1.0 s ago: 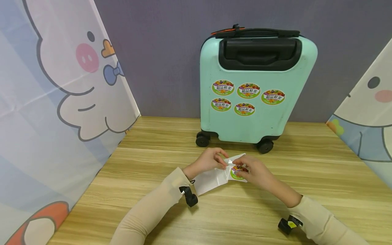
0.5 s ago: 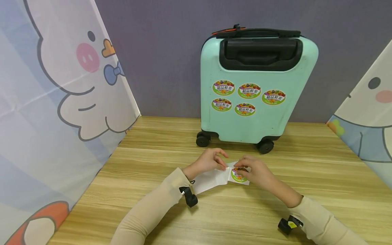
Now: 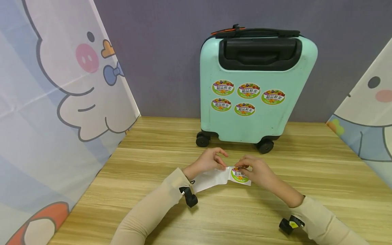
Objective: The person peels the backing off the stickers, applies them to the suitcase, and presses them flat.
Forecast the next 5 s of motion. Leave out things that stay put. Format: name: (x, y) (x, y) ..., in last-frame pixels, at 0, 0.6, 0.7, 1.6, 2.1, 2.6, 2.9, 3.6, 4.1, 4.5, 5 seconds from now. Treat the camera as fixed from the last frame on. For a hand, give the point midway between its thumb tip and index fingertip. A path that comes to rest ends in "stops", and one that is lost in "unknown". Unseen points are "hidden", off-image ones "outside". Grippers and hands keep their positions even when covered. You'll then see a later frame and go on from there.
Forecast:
oval fruit sticker: (240, 175) (240, 174) (240, 174) (243, 173) (247, 173) (249, 171) (250, 170) (250, 166) (249, 164) stops
left hand: (227, 166) (227, 165) (227, 165) (226, 166) (225, 165) (224, 167) (222, 169) (232, 165) (238, 164) (239, 164) (241, 160)
right hand: (238, 173) (241, 171) (241, 170) (244, 170) (247, 168) (250, 166) (251, 165) (252, 160) (252, 158) (252, 157) (253, 154)

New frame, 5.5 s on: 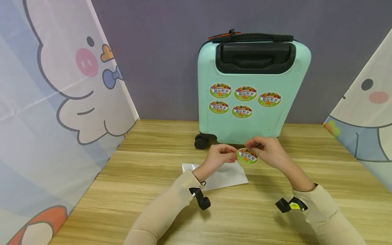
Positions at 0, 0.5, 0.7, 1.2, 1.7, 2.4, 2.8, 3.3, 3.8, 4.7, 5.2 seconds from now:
oval fruit sticker: (247, 156) (248, 150) (248, 147) (250, 142) (252, 137) (257, 132) (260, 127) (262, 123) (264, 119) stops
left hand: (239, 155) (240, 148) (240, 145) (242, 140) (244, 135) (250, 134) (253, 131) (256, 128) (257, 125) stops
right hand: (251, 150) (252, 143) (253, 141) (256, 135) (261, 128) (266, 124) (270, 120) (272, 115) stops

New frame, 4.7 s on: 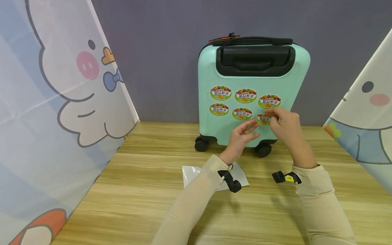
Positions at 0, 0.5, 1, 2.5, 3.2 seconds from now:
left hand: (259, 127) (258, 128) (258, 126) (246, 130) (241, 136)
right hand: (273, 113) (273, 115) (277, 110) (266, 112) (270, 121)

